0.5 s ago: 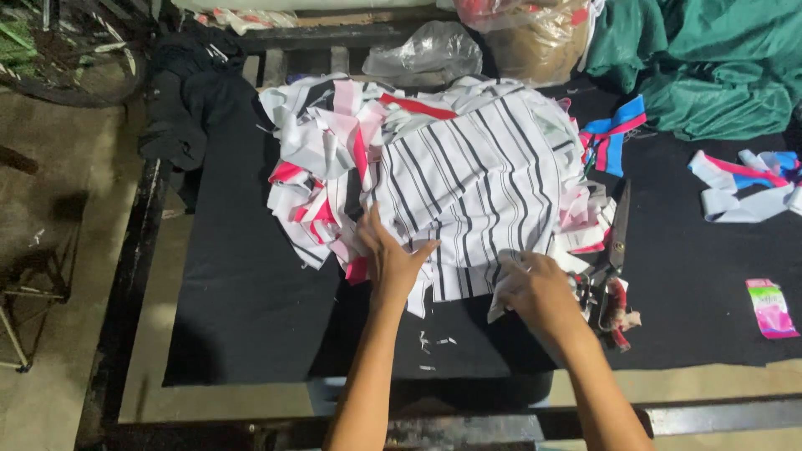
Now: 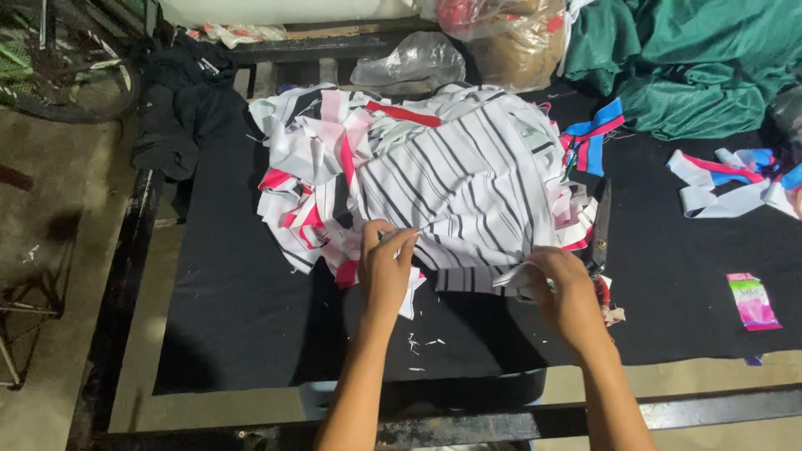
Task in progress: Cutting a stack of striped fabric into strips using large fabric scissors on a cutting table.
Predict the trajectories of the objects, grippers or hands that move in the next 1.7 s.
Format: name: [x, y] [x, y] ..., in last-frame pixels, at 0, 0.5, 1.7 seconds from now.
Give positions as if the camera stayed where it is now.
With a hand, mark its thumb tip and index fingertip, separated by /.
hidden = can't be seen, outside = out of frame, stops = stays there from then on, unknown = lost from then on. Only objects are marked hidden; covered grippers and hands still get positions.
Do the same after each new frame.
white fabric with black stripes: [451, 200] [457, 232] [436, 189]
left hand: [412, 239]/[413, 237] [408, 238]/[405, 248] [389, 216]/[373, 206]
right hand: [532, 270]/[523, 260] [503, 277]/[502, 250] [483, 266]/[483, 250]

